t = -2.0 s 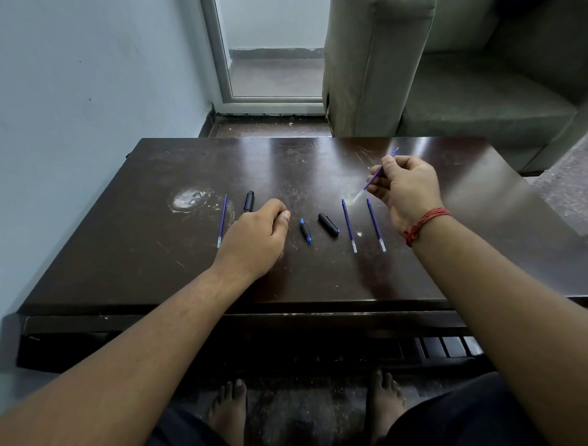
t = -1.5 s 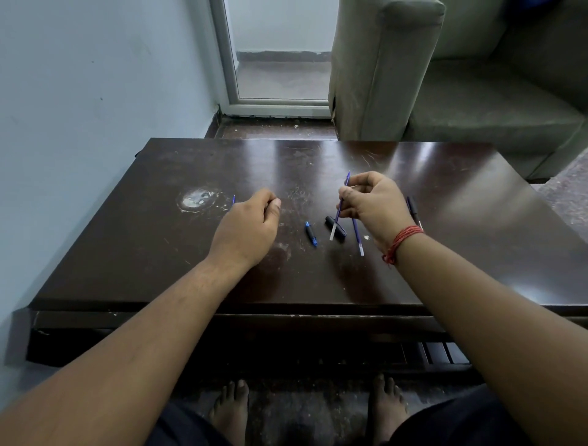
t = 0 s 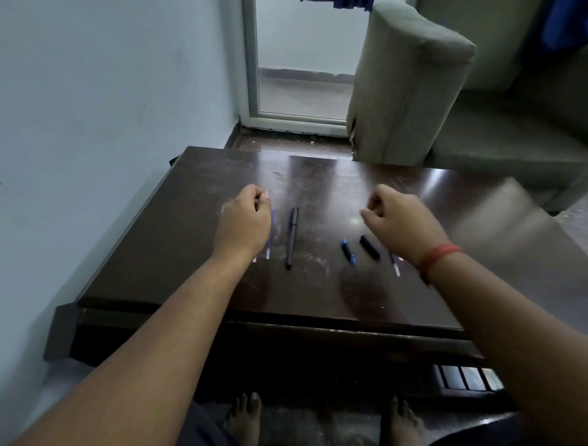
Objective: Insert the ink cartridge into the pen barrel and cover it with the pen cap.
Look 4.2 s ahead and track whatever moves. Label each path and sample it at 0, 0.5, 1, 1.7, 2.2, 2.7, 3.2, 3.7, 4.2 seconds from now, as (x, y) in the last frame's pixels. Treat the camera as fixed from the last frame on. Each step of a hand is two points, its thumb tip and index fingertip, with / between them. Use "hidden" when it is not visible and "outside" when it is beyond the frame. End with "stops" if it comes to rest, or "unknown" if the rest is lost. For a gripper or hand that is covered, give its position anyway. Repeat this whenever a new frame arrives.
blue ink refill: (413, 244) (417, 252) (424, 250) (388, 200) (382, 203) (349, 220) (349, 220) (346, 222) (347, 225)
black pen barrel: hidden (313, 230) (322, 236) (339, 233) (338, 234) (334, 231) (335, 231) stops
black and blue pen tip section: (348, 252) (348, 252) (348, 252) (348, 252) (348, 252) (348, 252) (367, 227) (387, 198) (377, 208)
left hand: (263, 189)/(265, 204) (326, 227)/(317, 238) (336, 233)/(326, 240) (348, 233)/(340, 244) (349, 235)/(343, 245) (343, 231)/(340, 242) (343, 231)/(340, 241) (339, 233)/(336, 242) (342, 237)/(339, 245)
right hand: (364, 210)/(373, 213) (417, 238)/(424, 241) (414, 240)/(430, 245) (390, 195)/(392, 192) (381, 200)/(381, 195) (374, 216)/(375, 219) (342, 254)/(343, 246) (391, 197)/(380, 200) (379, 205)/(368, 207)

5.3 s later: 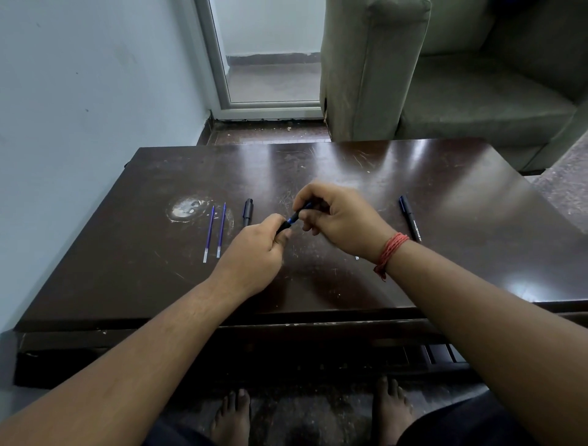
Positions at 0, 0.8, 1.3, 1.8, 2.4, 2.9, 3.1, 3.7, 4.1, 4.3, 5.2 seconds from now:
black pen barrel: (281, 228) (284, 226) (285, 229) (284, 229) (287, 229) (284, 220) (236, 196) (236, 207) (260, 220) (273, 225) (279, 218)
black and blue pen tip section: (301, 212) (302, 214) (302, 219) (302, 218) (304, 220) (300, 211) (251, 181) (255, 190) (279, 205) (292, 213) hidden
black pen cap: (329, 233) (329, 233) (329, 233) (329, 233) (329, 233) (329, 233) (329, 233) (308, 227) (317, 193) (324, 195) (302, 202)
left hand: (290, 230)/(290, 240) (289, 230)/(287, 239) (291, 231)/(287, 240) (291, 231)/(290, 236) (291, 231)/(287, 240) (285, 221)/(280, 229) (242, 195)/(243, 208) (247, 205)/(244, 219) (269, 218)/(264, 228) (280, 225)/(276, 233) (285, 220)/(288, 231)
right hand: (304, 214)/(297, 210) (303, 207)/(300, 213) (302, 212)/(305, 219) (302, 211)/(303, 213) (303, 217)/(303, 220) (297, 204)/(300, 213) (313, 190)/(315, 184) (316, 224)/(312, 221) (323, 191)/(313, 190) (323, 194)/(313, 193) (286, 205)/(287, 197)

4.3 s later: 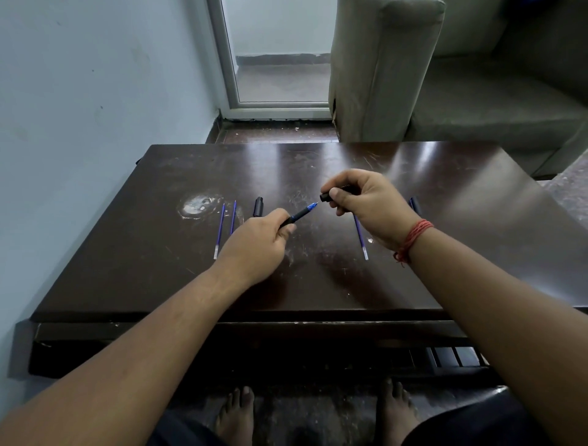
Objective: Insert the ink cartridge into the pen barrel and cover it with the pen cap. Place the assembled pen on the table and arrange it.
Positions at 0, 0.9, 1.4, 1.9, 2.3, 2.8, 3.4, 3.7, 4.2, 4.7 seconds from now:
black pen barrel: (286, 223) (293, 215) (376, 203) (405, 233) (411, 232) (408, 226) (405, 219) stops
black pen cap: (336, 194) (315, 200) (375, 168) (393, 206) (398, 205) stops
black pen barrel: (245, 246) (245, 246) (245, 246) (252, 236) (256, 230) (261, 224) (293, 220) (316, 231) (304, 219) (277, 207)
black pen cap: (258, 207) (258, 207) (258, 207) (258, 207) (258, 207) (260, 207) (297, 199) (331, 210) (322, 211) (355, 183)
left hand: (291, 223)/(286, 231) (296, 218)/(298, 229) (308, 223)/(306, 229) (302, 223)/(299, 229) (295, 222)/(290, 229) (266, 220)/(248, 223) (288, 224)/(276, 226) (305, 237)/(301, 232) (304, 218)/(299, 225) (275, 207)/(280, 215)
right hand: (334, 193)/(325, 192) (297, 203)/(299, 195) (368, 176)/(371, 179) (402, 208)/(402, 206) (408, 203)/(410, 204) (361, 195)/(371, 196) (326, 198)/(340, 204) (316, 211)/(323, 214) (309, 214)/(307, 219) (356, 182)/(364, 184)

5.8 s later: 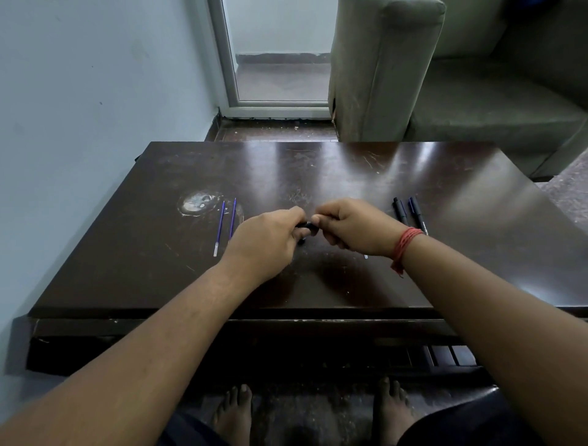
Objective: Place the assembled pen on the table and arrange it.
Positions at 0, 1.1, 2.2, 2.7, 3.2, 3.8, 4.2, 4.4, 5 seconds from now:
black pen barrel: (300, 224) (300, 220) (298, 220) (293, 215) (283, 205) (287, 207) hidden hidden hidden
black and blue pen tip section: (313, 226) (315, 216) (314, 214) (335, 195) (318, 223) (316, 231) stops
blue ink refill: hidden hidden hidden (305, 208) (293, 197) (297, 200) (308, 205) (306, 202) (323, 213)
left hand: (306, 226)/(299, 226) (298, 216)/(294, 229) (296, 217)/(297, 222) (289, 213)/(295, 216) (279, 202)/(287, 208) (284, 205)/(291, 210) (294, 211)/(301, 214) (293, 211)/(301, 212) (213, 175)/(224, 177)
right hand: (313, 216)/(317, 233) (309, 206)/(315, 207) (315, 211)/(315, 203) (342, 198)/(335, 192) (322, 223)/(324, 223) (319, 196)/(321, 208) (301, 207)/(301, 209) (302, 206)/(300, 207) (321, 195)/(327, 196)

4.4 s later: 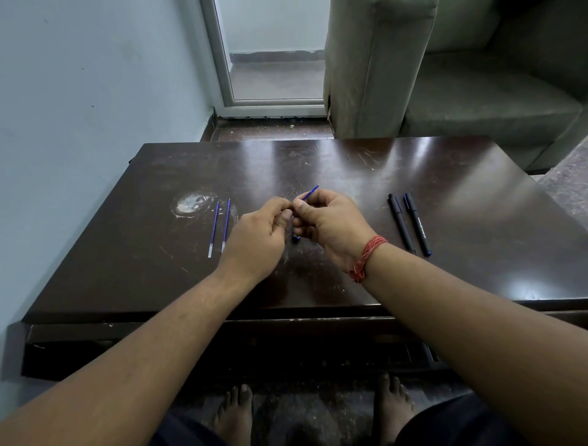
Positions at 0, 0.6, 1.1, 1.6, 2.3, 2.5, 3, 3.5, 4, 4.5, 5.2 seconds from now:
blue ink refill: (349, 238) (349, 238) (349, 238) (349, 238) (349, 238) (352, 236) (361, 231) (349, 185) (326, 197) (324, 200) (294, 214)
black pen barrel: hidden hidden hidden hidden (282, 240) (283, 239) (294, 239) (293, 232) (292, 231) (291, 229) (283, 223)
black and blue pen tip section: (311, 229) (311, 229) (311, 229) (311, 229) (311, 229) (311, 229) (311, 229) (311, 229) (311, 229) (311, 229) (328, 214)
blue ink refill: (300, 200) (317, 212) (235, 232) (235, 226) stops
left hand: (286, 210)/(294, 211) (205, 176)/(216, 177) (171, 180)/(182, 179) (201, 184)/(211, 188) (283, 242)/(285, 244) (295, 233)/(295, 235) (298, 237)/(297, 240) (295, 232)/(295, 234) (294, 234)/(298, 236) (290, 230)/(296, 235) (282, 225)/(289, 229)
right hand: (295, 205)/(294, 206) (314, 193)/(321, 194) (237, 208)/(239, 205) (302, 189)/(311, 189) (311, 227)/(322, 225) (323, 211)/(334, 211) (358, 221)/(368, 227) (346, 185)/(347, 180) (326, 196)/(326, 192) (324, 200)/(323, 195) (318, 231)/(318, 228)

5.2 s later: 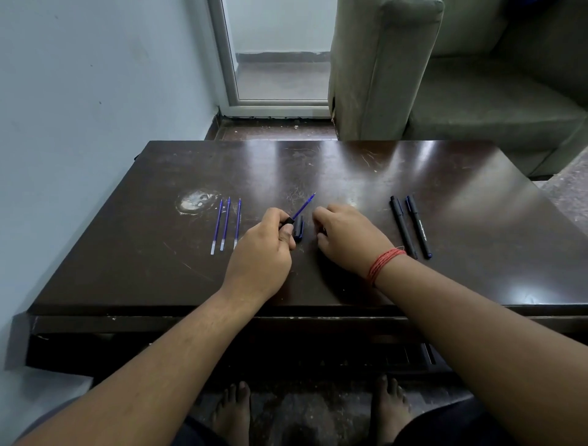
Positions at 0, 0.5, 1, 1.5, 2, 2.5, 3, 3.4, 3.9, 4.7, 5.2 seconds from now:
black pen barrel: (286, 223) (284, 223) (289, 227) (293, 230) stops
black and blue pen tip section: (330, 214) (342, 203) (338, 190) (332, 199) (335, 197) (312, 214) (314, 216) stops
left hand: (285, 224)/(291, 228) (283, 225)/(290, 228) (287, 229)/(293, 235) (292, 229)/(296, 235) (292, 229)/(296, 233) (295, 230)/(297, 234) stops
right hand: (320, 231)/(320, 228) (353, 201)/(341, 203) (347, 188)/(333, 188) (341, 197)/(328, 196) (344, 199)/(329, 196) (320, 213)/(315, 207) (318, 211)/(317, 204) (318, 217)/(315, 210) (313, 211)/(317, 223) stops

